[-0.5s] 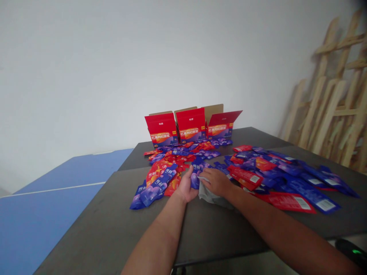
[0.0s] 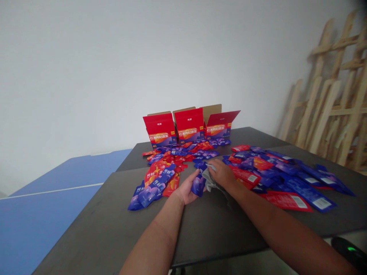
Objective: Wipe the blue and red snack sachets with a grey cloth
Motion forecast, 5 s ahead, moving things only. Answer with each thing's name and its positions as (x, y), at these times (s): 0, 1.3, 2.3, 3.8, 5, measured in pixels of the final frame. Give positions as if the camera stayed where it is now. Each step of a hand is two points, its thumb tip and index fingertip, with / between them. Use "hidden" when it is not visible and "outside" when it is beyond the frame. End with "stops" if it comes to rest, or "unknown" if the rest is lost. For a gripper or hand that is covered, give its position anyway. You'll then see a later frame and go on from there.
grey cloth: (214, 186) (214, 187) (213, 187) (216, 182) (206, 193)
blue snack sachet: (198, 184) (199, 184) (200, 185) (198, 183) (194, 177)
left hand: (200, 171)/(206, 175) (201, 171)/(204, 178) (205, 173)/(209, 172) (199, 171)/(204, 172) (190, 165)/(203, 172)
right hand: (209, 167)/(207, 165) (211, 162)/(211, 162) (208, 162)/(208, 162) (210, 164)/(210, 164) (201, 174)/(201, 174)

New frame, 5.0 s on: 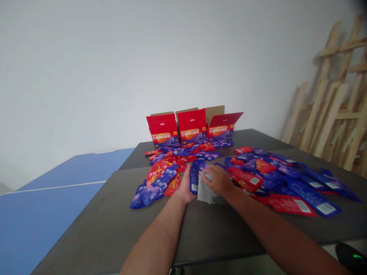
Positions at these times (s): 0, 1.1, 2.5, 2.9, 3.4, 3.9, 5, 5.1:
grey cloth: (209, 192) (207, 192) (194, 196) (194, 196) (194, 196) (194, 196) (211, 193) (211, 194)
blue snack sachet: (195, 178) (193, 178) (247, 157) hidden hidden hidden hidden hidden
blue snack sachet: (168, 176) (168, 176) (168, 176) (168, 176) (165, 178) (172, 171) (189, 171) (189, 171)
left hand: (191, 166)/(204, 173) (189, 165)/(199, 166) (196, 168)/(206, 167) (210, 179)/(210, 169) unknown
right hand: (203, 175)/(202, 175) (206, 172)/(205, 167) (244, 162)/(241, 157) (193, 168)/(189, 161) (169, 187)/(164, 172) (177, 180)/(173, 164) (204, 178)/(202, 168) (203, 185)/(200, 173)

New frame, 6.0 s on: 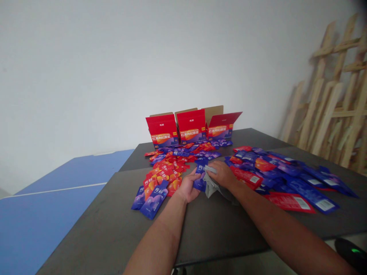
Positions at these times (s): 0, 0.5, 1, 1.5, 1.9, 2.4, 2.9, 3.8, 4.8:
grey cloth: (217, 188) (215, 176) (207, 193) (216, 186) (210, 192) (208, 189) (217, 181) (207, 188) (207, 193)
blue snack sachet: (200, 178) (199, 175) (195, 177) (200, 184) (194, 176) (196, 183) (200, 181) hidden (189, 172)
left hand: (202, 175)/(203, 166) (198, 174)/(199, 166) (196, 169)/(203, 173) (201, 173)/(204, 172) (192, 168)/(200, 168) (197, 169)/(207, 174) (197, 169)/(204, 173) unknown
right hand: (207, 171)/(207, 169) (214, 163)/(214, 160) (198, 180)/(197, 178) (208, 164)/(208, 164) (201, 178)/(199, 175) (200, 173)/(199, 171) (210, 161)/(210, 162) (198, 172)/(198, 171) (201, 178)/(200, 176)

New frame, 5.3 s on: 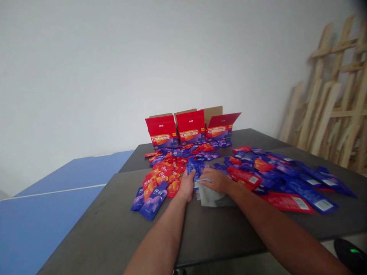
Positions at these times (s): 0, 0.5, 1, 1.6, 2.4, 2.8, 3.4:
grey cloth: (211, 196) (212, 183) (210, 191) (208, 191) (208, 186) (205, 195) (211, 188)
blue snack sachet: (194, 173) (202, 184) (192, 175) (196, 190) (194, 175) (196, 180) (199, 187)
left hand: (196, 170)/(196, 167) (202, 174)/(206, 171) (190, 167)/(200, 168) (199, 169)/(209, 175) (193, 167)/(204, 169) (192, 168)/(208, 174) (202, 172)/(206, 167)
right hand: (200, 183)/(199, 182) (206, 168)/(205, 167) (202, 174)/(201, 173) (201, 171)/(201, 171) (204, 170)/(204, 170) (196, 178)/(196, 178) (208, 164)/(208, 165)

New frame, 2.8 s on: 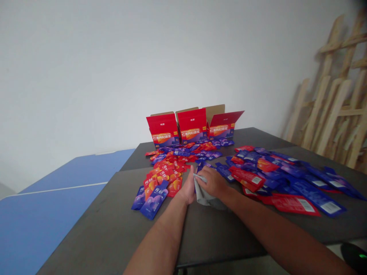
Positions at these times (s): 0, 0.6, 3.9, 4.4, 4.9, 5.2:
grey cloth: (206, 195) (212, 187) (218, 192) stops
blue snack sachet: (197, 179) (200, 187) hidden hidden hidden hidden
bunch of blue sachets: (224, 143) (224, 143) (218, 140) (217, 135) (183, 165) (182, 173)
left hand: (194, 167)/(210, 173) (203, 172)/(207, 167) (208, 179)/(210, 173) (210, 180)/(212, 174) stops
right hand: (197, 177)/(197, 178) (209, 163)/(210, 164) (219, 140)/(222, 139) (217, 139)/(224, 135) (189, 165)/(190, 162) (200, 165)/(200, 161)

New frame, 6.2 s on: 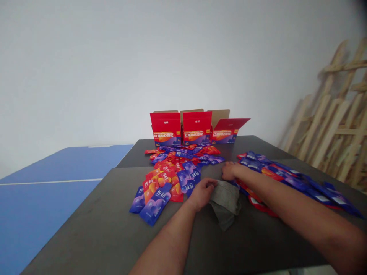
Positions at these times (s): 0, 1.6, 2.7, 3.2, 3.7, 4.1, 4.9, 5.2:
grey cloth: (225, 202) (225, 202) (215, 187) (209, 200) (216, 193) (220, 186) (215, 191) (218, 189)
blue snack sachet: hidden (204, 169) (198, 180) (197, 178) (201, 188) (202, 185) (202, 191) (203, 189)
left hand: (214, 186)/(217, 183) (200, 171)/(208, 173) (193, 167)/(203, 171) (194, 167)/(209, 174) (203, 172)/(210, 181) (201, 171)/(209, 177) (209, 176)/(209, 185) (208, 178)/(209, 186)
right hand: (222, 178)/(221, 172) (209, 175)/(209, 177) (211, 179)/(208, 174) (201, 198)/(195, 194) (207, 180)/(204, 179) (217, 169)/(213, 166) (211, 172)/(208, 170) (215, 168)/(213, 166)

